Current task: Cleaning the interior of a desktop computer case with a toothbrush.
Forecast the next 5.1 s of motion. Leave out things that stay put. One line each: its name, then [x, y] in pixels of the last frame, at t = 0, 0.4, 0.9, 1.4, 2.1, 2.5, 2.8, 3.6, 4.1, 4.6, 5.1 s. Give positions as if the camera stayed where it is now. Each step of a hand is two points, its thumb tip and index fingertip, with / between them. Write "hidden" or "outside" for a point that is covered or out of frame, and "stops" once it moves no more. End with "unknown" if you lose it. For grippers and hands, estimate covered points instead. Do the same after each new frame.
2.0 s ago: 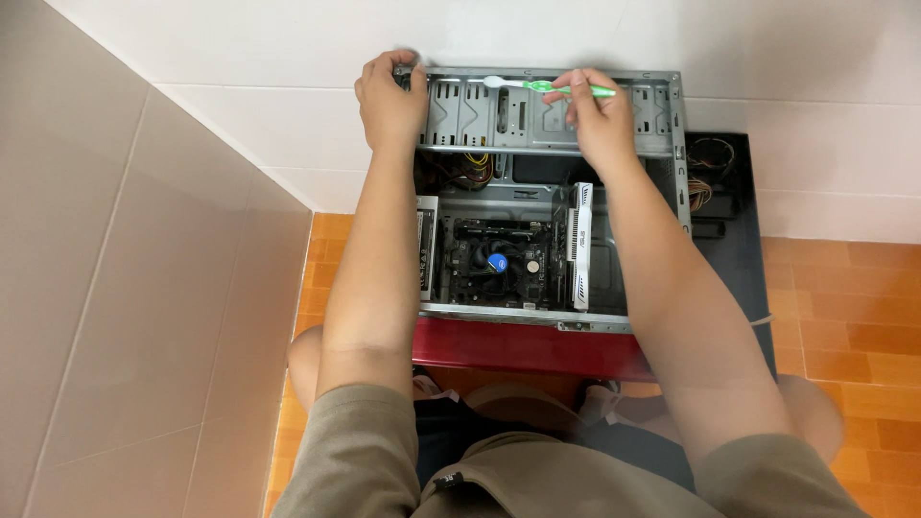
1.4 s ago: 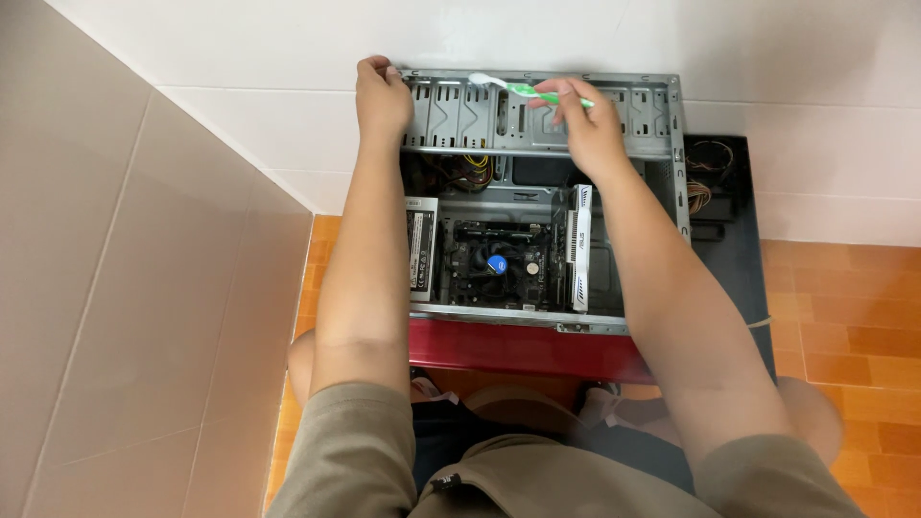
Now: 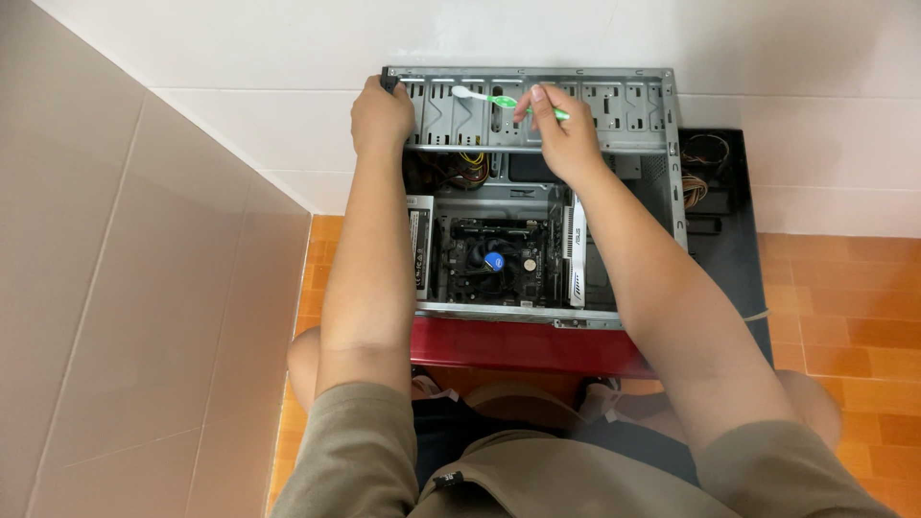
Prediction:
green and white toothbrush: [511, 104] [505, 102] [487, 112] [477, 117] [469, 108] [464, 122] [459, 114] [447, 109] stops
left hand: [399, 85]/[385, 82] [396, 79]/[383, 82] [379, 75]/[382, 80] [379, 73]/[384, 79] [372, 71]/[386, 70] [375, 70]/[387, 68] [378, 71]/[389, 67] [389, 76]/[388, 69] stops
right hand: [534, 87]/[519, 112] [527, 95]/[516, 112] [508, 106]/[500, 131] [501, 104]/[491, 136] [506, 81]/[484, 118] [498, 88]/[483, 126] [478, 100]/[469, 130] [459, 113]/[457, 131] [470, 95]/[461, 121] [463, 100]/[455, 123] [470, 92]/[457, 117]

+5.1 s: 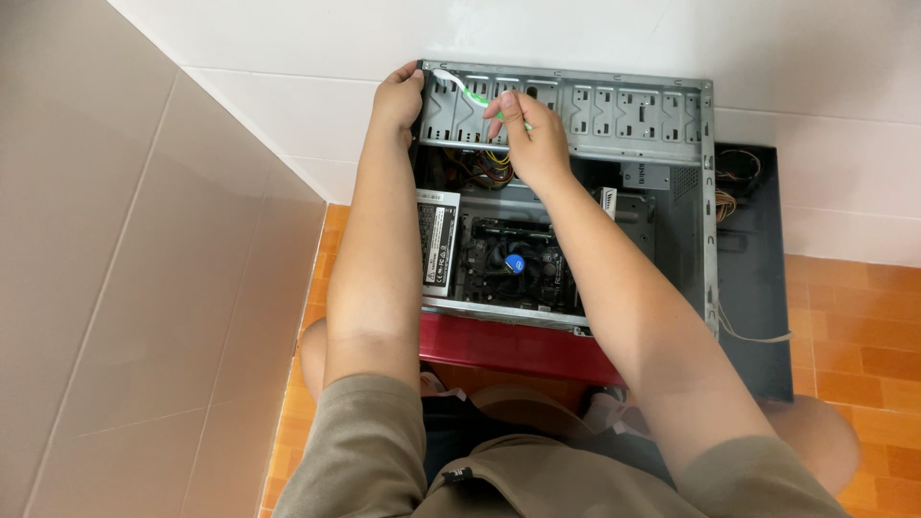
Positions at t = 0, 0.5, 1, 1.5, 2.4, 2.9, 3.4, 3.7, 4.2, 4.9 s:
green and white toothbrush: [484, 102] [493, 112] [499, 112] [492, 126] [507, 122] [506, 125] [517, 114] [521, 115] [534, 108] [543, 119]
right hand: [504, 92]/[488, 116] [533, 80]/[509, 122] [535, 80]/[526, 124] [518, 89]/[511, 129] [537, 87]/[525, 124] [539, 86]/[530, 127] [547, 80]/[536, 122] [556, 79]/[542, 121] [567, 74]/[549, 113] [591, 69]/[563, 112]

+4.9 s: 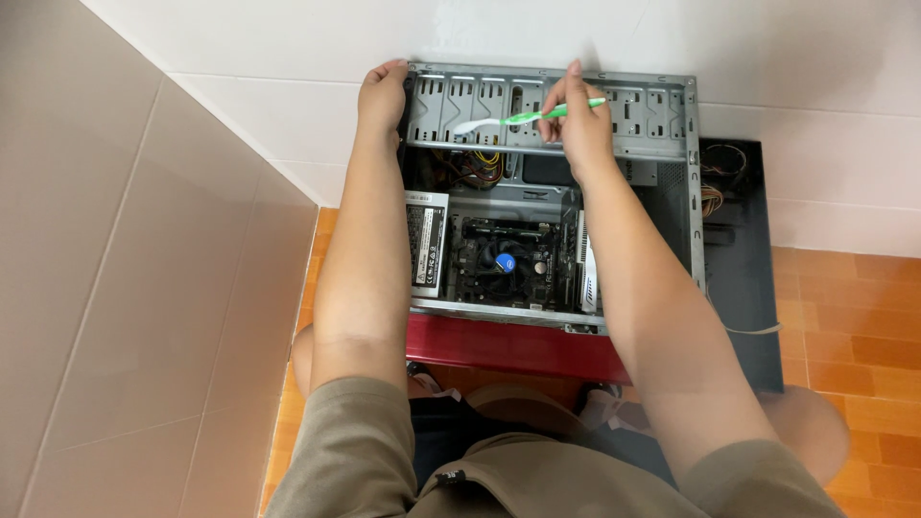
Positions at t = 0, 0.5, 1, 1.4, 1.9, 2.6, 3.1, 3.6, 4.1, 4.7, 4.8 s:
green and white toothbrush: [530, 117] [535, 112] [543, 112] [548, 110] [566, 93] [565, 97] [549, 88] [546, 89] [524, 94] [511, 103] [512, 111]
right hand: [576, 65]/[550, 109] [581, 61]/[551, 107] [590, 58]/[561, 105] [597, 55]/[567, 105] [621, 51]/[585, 96] [614, 50]/[582, 97] [591, 56]/[562, 93] [579, 60]/[554, 97] [548, 77]/[532, 100] [525, 93]/[523, 113] [528, 90]/[525, 114]

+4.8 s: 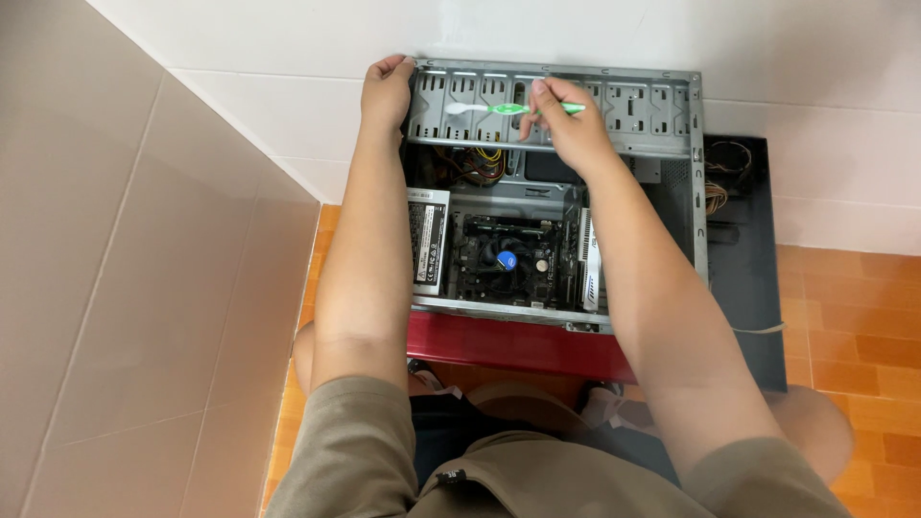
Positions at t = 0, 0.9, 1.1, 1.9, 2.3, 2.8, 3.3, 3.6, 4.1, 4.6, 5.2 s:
green and white toothbrush: [515, 108] [513, 112] [520, 95] [522, 98] [534, 110] [557, 106] [568, 107] [560, 114] [560, 117] [567, 111] [580, 108]
right hand: [532, 87]/[528, 111] [540, 76]/[509, 108] [543, 74]/[521, 102] [538, 75]/[519, 107] [566, 68]/[544, 112] [596, 66]/[577, 103] [579, 84]/[581, 106] [587, 78]/[568, 109] [591, 76]/[564, 118] [596, 73]/[571, 114] [615, 67]/[586, 108]

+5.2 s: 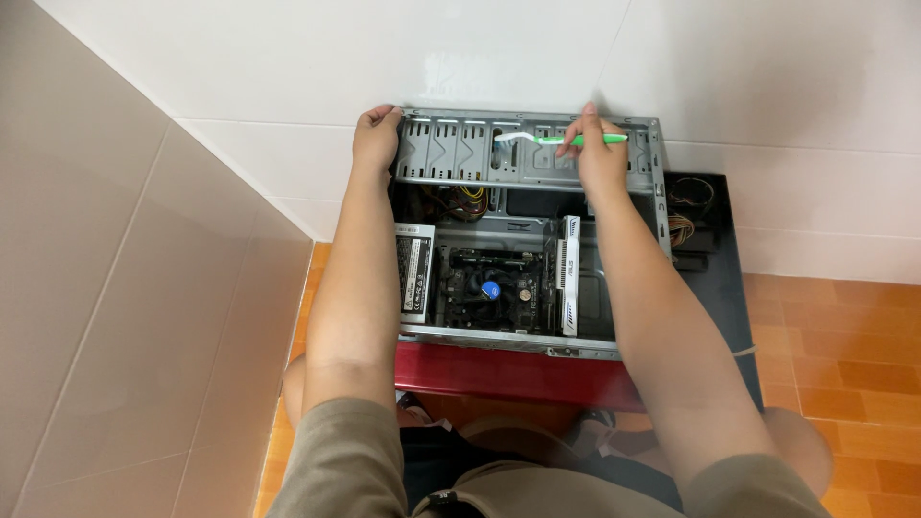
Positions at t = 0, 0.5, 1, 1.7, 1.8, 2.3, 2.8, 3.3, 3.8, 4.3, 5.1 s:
green and white toothbrush: [560, 140] [576, 132] [587, 141] [608, 120] [611, 112] [630, 104] [640, 105] [634, 115] [633, 109] [630, 108] [593, 127]
left hand: [398, 109]/[391, 110] [397, 109]/[392, 109] [395, 106]/[387, 105] [480, 232]/[502, 196] [480, 232]/[503, 193] [447, 215]/[469, 168] [538, 280]/[564, 180] [536, 122]/[522, 73] [513, 130]/[514, 92] [501, 133]/[513, 99] [495, 129]/[512, 98]
right hand: [591, 103]/[566, 139] [609, 97]/[583, 131] [604, 99]/[590, 134] [643, 79]/[612, 116] [647, 77]/[614, 109] [650, 82]/[635, 100] [661, 88]/[651, 94] [667, 89]/[640, 107] [658, 88]/[636, 101] [659, 91]/[635, 105] [605, 107]/[598, 122]

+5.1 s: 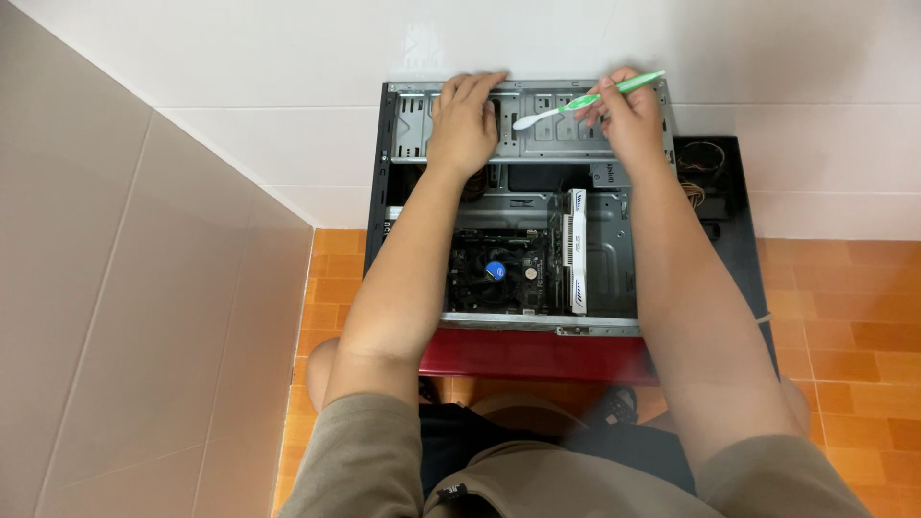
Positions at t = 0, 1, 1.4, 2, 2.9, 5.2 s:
green and white toothbrush: [589, 99] [576, 91] [574, 97] [582, 109] [559, 109] [575, 101]
left hand: [486, 107]/[502, 73] [485, 106]/[501, 74] [484, 105]/[501, 74] [478, 105]/[497, 69] [468, 96]/[478, 53] unknown
right hand: [600, 77]/[593, 94] [583, 76]/[569, 91] [590, 76]/[570, 98] [599, 73]/[582, 103] [556, 92]/[549, 113] [589, 71]/[572, 98]

